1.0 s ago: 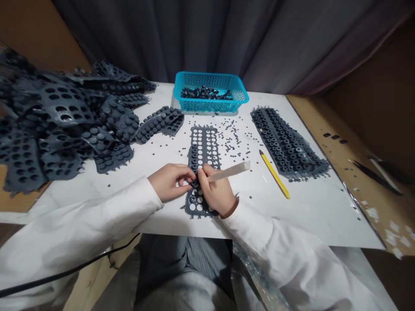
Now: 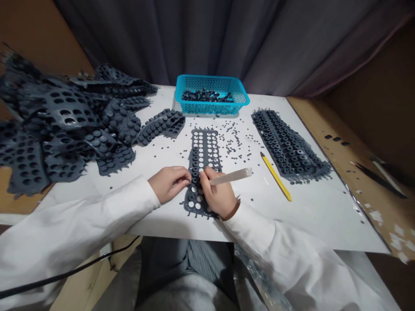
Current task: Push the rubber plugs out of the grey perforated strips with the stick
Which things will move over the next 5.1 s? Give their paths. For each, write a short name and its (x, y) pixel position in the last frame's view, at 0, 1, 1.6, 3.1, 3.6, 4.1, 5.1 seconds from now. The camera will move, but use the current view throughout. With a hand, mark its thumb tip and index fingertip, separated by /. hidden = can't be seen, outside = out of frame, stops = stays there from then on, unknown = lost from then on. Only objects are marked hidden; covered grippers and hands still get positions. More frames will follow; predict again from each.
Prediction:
white stick tool: (230, 177) (232, 170) (249, 188) (231, 197) (327, 162) outside (234, 166)
small black rubber plug: hidden hidden hidden (206, 165) (282, 153) (336, 145) (336, 145)
left hand: (187, 182)/(189, 184) (187, 172)/(188, 171) (195, 178)/(195, 172) (196, 176)/(191, 172) (190, 169)/(187, 167) (194, 182)/(198, 176) (194, 182)/(197, 179)
right hand: (201, 172)/(205, 184) (202, 169)/(208, 183) (211, 164)/(207, 163) (216, 164)/(235, 163) unknown

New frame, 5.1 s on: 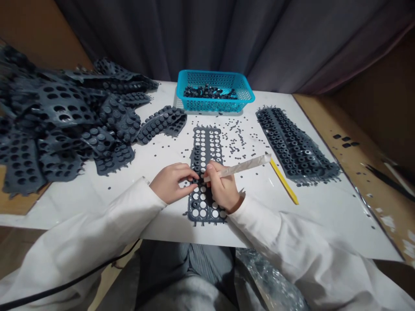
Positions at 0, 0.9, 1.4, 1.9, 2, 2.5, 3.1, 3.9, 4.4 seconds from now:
white stick tool: (239, 168) (232, 177) (228, 179) (230, 178) (229, 178) (216, 171) (217, 174) (228, 173) (239, 161)
right hand: (208, 164)/(208, 181) (201, 170)/(207, 182) (201, 169)/(204, 181) (203, 169)/(205, 181) (203, 169)/(205, 181) (194, 170)/(199, 180) (198, 171)/(200, 180) (201, 170)/(205, 181) (203, 167)/(208, 181)

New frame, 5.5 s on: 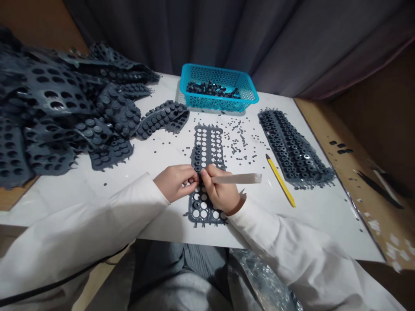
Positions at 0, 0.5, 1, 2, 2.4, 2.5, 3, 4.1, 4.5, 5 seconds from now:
white stick tool: (235, 179) (234, 176) (256, 163) (244, 166) (234, 178) (236, 176) (234, 182) (236, 181) (237, 181) (239, 183)
left hand: (196, 182)/(194, 185) (196, 182)/(195, 185) (195, 177)/(198, 175) (198, 177)/(202, 175) (197, 177)/(199, 177) (197, 177)/(199, 176) (198, 176)/(198, 179) (194, 170)/(195, 171) (192, 173)/(196, 173) (192, 174)/(195, 177)
right hand: (203, 171)/(210, 184) (202, 171)/(210, 183) (218, 155)/(216, 162) (210, 162)/(211, 176) (205, 166)/(211, 178) (205, 166)/(210, 178) (205, 167)/(210, 180) (208, 166)/(214, 177) stops

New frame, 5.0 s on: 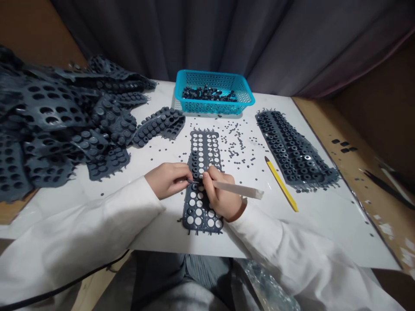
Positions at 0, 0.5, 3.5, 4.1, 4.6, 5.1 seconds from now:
white stick tool: (236, 189) (234, 190) (371, 151) (370, 150) (273, 183) (248, 186)
left hand: (188, 181)/(192, 183) (185, 170)/(184, 172) (194, 200)/(202, 189) (189, 186)/(195, 182) (193, 193)/(199, 190) (192, 192)/(197, 188)
right hand: (204, 173)/(209, 185) (206, 174)/(210, 186) (364, 150)/(380, 150) (362, 149)/(381, 144) (257, 151)/(233, 150) (210, 179)/(213, 180)

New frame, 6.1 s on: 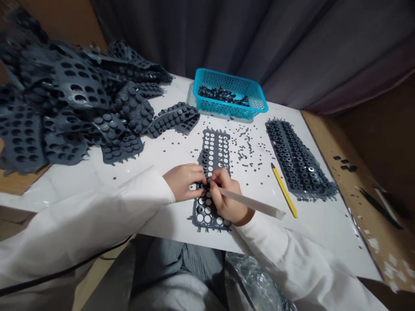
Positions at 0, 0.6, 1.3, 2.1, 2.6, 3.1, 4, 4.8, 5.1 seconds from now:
white stick tool: (248, 201) (256, 193) (272, 205) (259, 189) (256, 183) (257, 185) (317, 187) (255, 190) (254, 194)
grey perforated rubber strip: (213, 178) (214, 176) (216, 176) (213, 158) (212, 158) (212, 156) hidden (212, 188) (211, 187)
left hand: (204, 188)/(205, 186) (203, 188)/(208, 183) (192, 184)/(213, 182) (208, 146)/(208, 158) (207, 145)/(209, 157) (211, 153)/(210, 158) unknown
right hand: (213, 182)/(212, 182) (216, 180)/(217, 181) (243, 167)/(228, 165) (226, 169)/(222, 159) (222, 170)/(219, 170) (223, 170)/(219, 169) (289, 169)/(284, 169) (223, 184)/(225, 187) (217, 191)/(220, 194)

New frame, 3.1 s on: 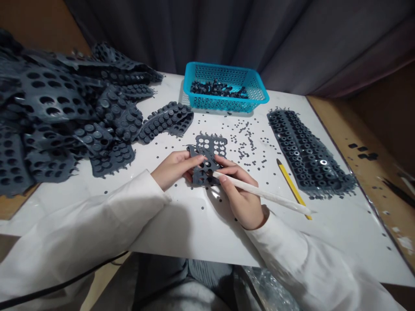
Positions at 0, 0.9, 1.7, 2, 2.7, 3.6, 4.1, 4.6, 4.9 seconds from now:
white stick tool: (261, 192) (338, 199) (259, 196) (258, 200) (257, 210) (251, 222) (245, 224) stops
grey perforated rubber strip: (207, 161) hidden (210, 196) stops
right hand: (220, 176)/(216, 174) (297, 174)/(291, 175) (222, 192)/(224, 194) (215, 199)/(219, 203) (212, 202)/(214, 206) (208, 205)/(209, 210) stops

